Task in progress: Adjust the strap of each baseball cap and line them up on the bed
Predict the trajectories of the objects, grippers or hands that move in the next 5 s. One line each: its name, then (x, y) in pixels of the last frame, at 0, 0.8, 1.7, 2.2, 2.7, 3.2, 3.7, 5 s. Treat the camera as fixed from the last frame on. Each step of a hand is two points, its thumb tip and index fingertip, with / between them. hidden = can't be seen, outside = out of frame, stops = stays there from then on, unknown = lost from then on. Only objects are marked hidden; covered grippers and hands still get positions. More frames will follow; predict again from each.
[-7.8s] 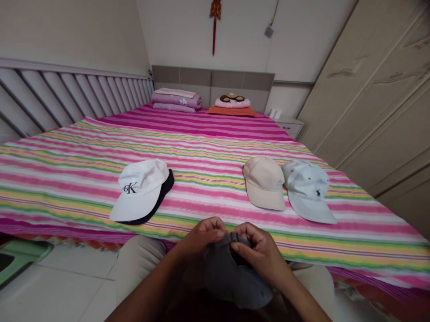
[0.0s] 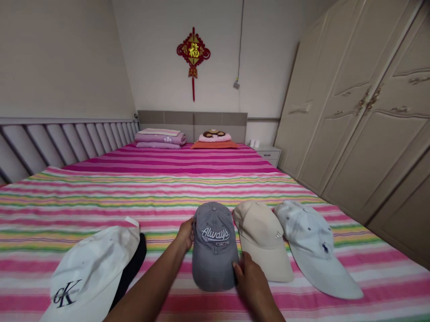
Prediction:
gray cap with Always lettering: (215, 244) (219, 242) (217, 238) (218, 241) (219, 244) (221, 248) (216, 263) (216, 263)
white cK cap: (91, 273) (91, 273) (91, 273) (91, 273) (91, 273) (91, 273) (91, 273) (110, 243)
left hand: (195, 217)/(200, 220) (204, 211)/(206, 207) (202, 212)/(208, 208) (207, 216)/(211, 216) (201, 248)/(199, 235) (201, 255)/(200, 240) (162, 297)/(160, 279) outside/(93, 310)
right hand: (235, 263)/(237, 259) (239, 256)/(240, 257) (240, 230)/(235, 224) (237, 236)/(235, 228) (228, 287)/(234, 259) (247, 284)/(232, 261) outside/(214, 318) outside

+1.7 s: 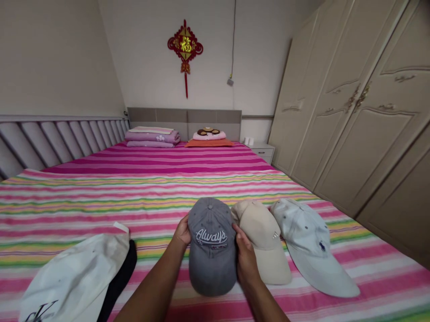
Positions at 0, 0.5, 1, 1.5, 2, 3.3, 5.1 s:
gray cap with Always lettering: (212, 244) (214, 246) (214, 250) (217, 254) (212, 269) stops
white cK cap: (74, 280) (74, 280) (74, 280) (74, 280) (74, 280) (95, 254) outside
left hand: (196, 214)/(203, 210) (202, 218)/(206, 217) (196, 252)/(194, 238) (196, 260)/(195, 244) (153, 311)/(152, 291) outside outside
right hand: (237, 232)/(231, 225) (234, 238)/(231, 230) (225, 292)/(230, 262) (244, 289)/(228, 265) outside outside unknown

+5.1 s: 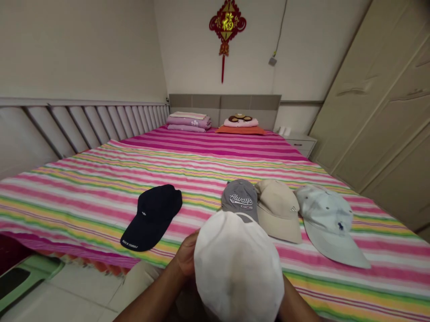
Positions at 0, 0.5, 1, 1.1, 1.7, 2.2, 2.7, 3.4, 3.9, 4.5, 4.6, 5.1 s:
white cK cap: (238, 267) (242, 270) (232, 270) (230, 270) (236, 278) (232, 279) (230, 286) (232, 290) (231, 294) (230, 293) stops
left hand: (207, 233)/(215, 238) (213, 234)/(220, 232) (201, 235)/(208, 237) (199, 235)/(204, 237) (210, 233)/(212, 229) (220, 224)/(218, 225) (225, 228)/(225, 221) (227, 247)/(231, 227) (235, 249)/(239, 233) (236, 248)/(241, 231) (235, 246)/(240, 229) (236, 245)/(240, 226)

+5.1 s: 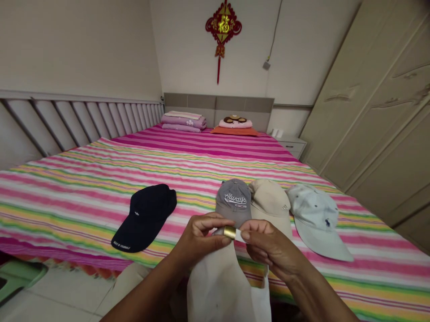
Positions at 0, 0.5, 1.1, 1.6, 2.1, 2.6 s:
white cK cap: (224, 286) (224, 287) (223, 288) (222, 291) (223, 295) (220, 299)
left hand: (231, 241)/(235, 223) (229, 237)/(234, 223) (227, 238)/(230, 225) (224, 244)/(226, 228) (217, 248)/(225, 235) (216, 247)/(214, 252)
right hand: (240, 230)/(243, 239) (239, 229)/(243, 238) (240, 230)/(241, 239) (239, 237)/(242, 252) (232, 242)/(236, 251) (224, 246)/(228, 252)

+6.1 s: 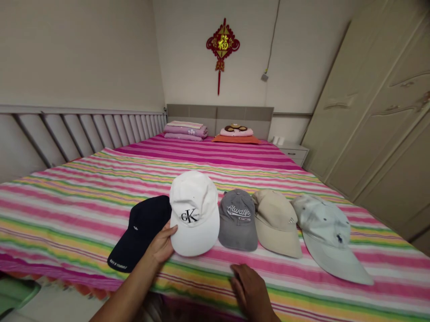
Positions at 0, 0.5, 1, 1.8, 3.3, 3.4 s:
white cK cap: (194, 213) (201, 206) (201, 208) stops
dark navy cap: (142, 230) (142, 230) (142, 230) (142, 230) (157, 241) (178, 250)
left hand: (180, 227)/(181, 210) (190, 213)/(190, 205) (187, 214)/(184, 209) (189, 218)/(186, 213) (145, 299)/(143, 270) (162, 316)/(162, 291)
right hand: (235, 278)/(232, 268) (233, 279)/(231, 273) (233, 278)/(231, 274) (234, 278)/(230, 274) (218, 290)/(212, 286) (227, 292)/(210, 267)

